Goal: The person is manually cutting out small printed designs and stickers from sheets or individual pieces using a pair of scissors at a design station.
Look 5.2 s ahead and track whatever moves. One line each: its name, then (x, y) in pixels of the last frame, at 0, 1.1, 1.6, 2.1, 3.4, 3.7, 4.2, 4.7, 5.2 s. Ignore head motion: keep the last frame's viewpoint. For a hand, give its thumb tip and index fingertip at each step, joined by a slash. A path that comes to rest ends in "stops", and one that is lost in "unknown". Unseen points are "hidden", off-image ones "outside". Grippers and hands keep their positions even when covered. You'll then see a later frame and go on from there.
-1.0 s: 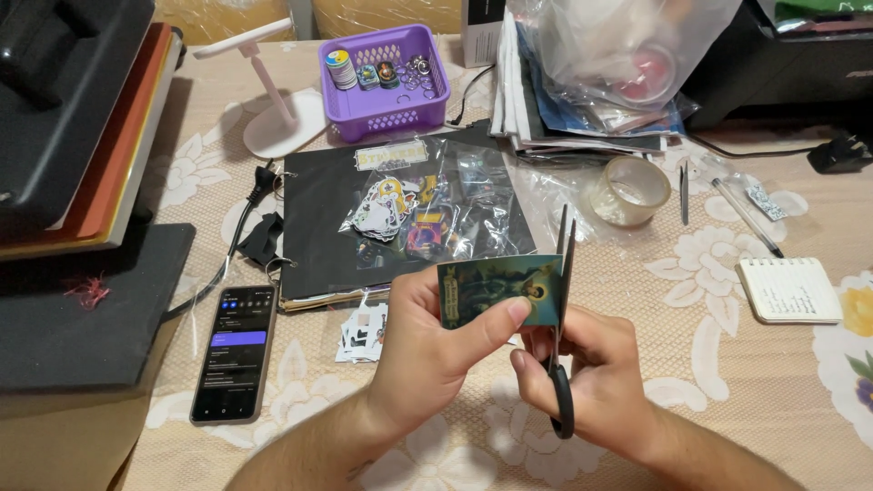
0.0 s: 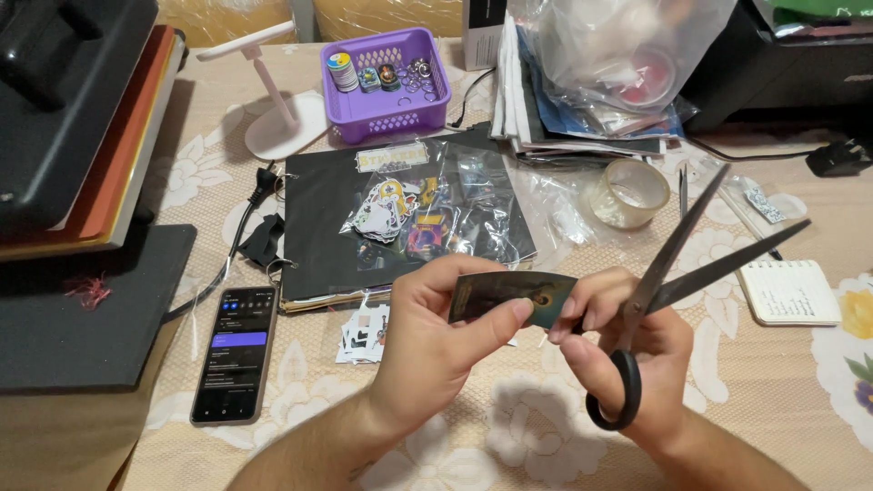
black-handled scissors: (637, 311) (544, 352) (543, 351) (543, 352) (681, 322) stops
dark green printed card: (511, 299) (485, 277) (485, 280) (484, 281) (484, 271) (536, 248) (613, 223) (596, 229) (544, 232)
left hand: (528, 305)/(515, 290) (508, 300)/(501, 300) (511, 304)/(506, 301) (511, 305)/(505, 308) (493, 289)/(492, 288) (519, 284)/(514, 274) (540, 256)/(533, 248) (539, 220)/(539, 219) (542, 245)/(547, 240)
right hand: (573, 337)/(590, 331) (501, 378)/(530, 370) (500, 376)/(528, 371) (500, 376)/(527, 370) (567, 333)/(568, 284) (542, 254)/(543, 252) (619, 234)/(611, 228) (607, 232)/(608, 220) (549, 235)/(551, 213)

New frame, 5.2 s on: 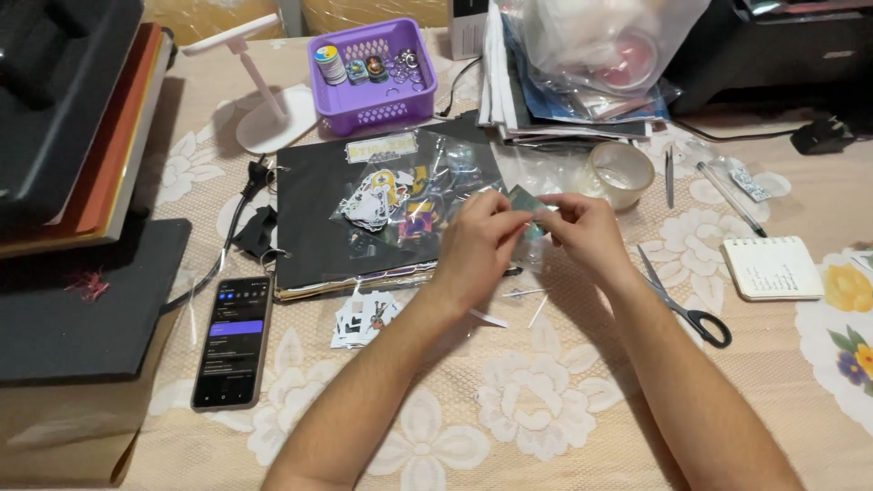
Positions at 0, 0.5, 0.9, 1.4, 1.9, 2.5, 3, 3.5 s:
dark green printed card: (528, 213) (402, 184) hidden hidden hidden (389, 154) stops
clear plastic bag: (471, 199) (448, 200) (446, 196) (446, 201) (444, 199) (440, 199) (448, 191) (473, 192)
left hand: (527, 226)/(532, 221) (522, 236)/(530, 224) (435, 202)/(431, 168) (390, 242)/(356, 197) (383, 238)/(354, 198) (381, 236)/(355, 199) (390, 237)/(383, 211) (395, 237)/(380, 206)
right hand: (535, 217)/(537, 196) (420, 183)/(422, 162) (400, 192)/(406, 192) (378, 211)/(373, 189) (380, 222)/(374, 199) (399, 210)/(390, 209) (506, 135)/(500, 123) (570, 141)/(579, 142)

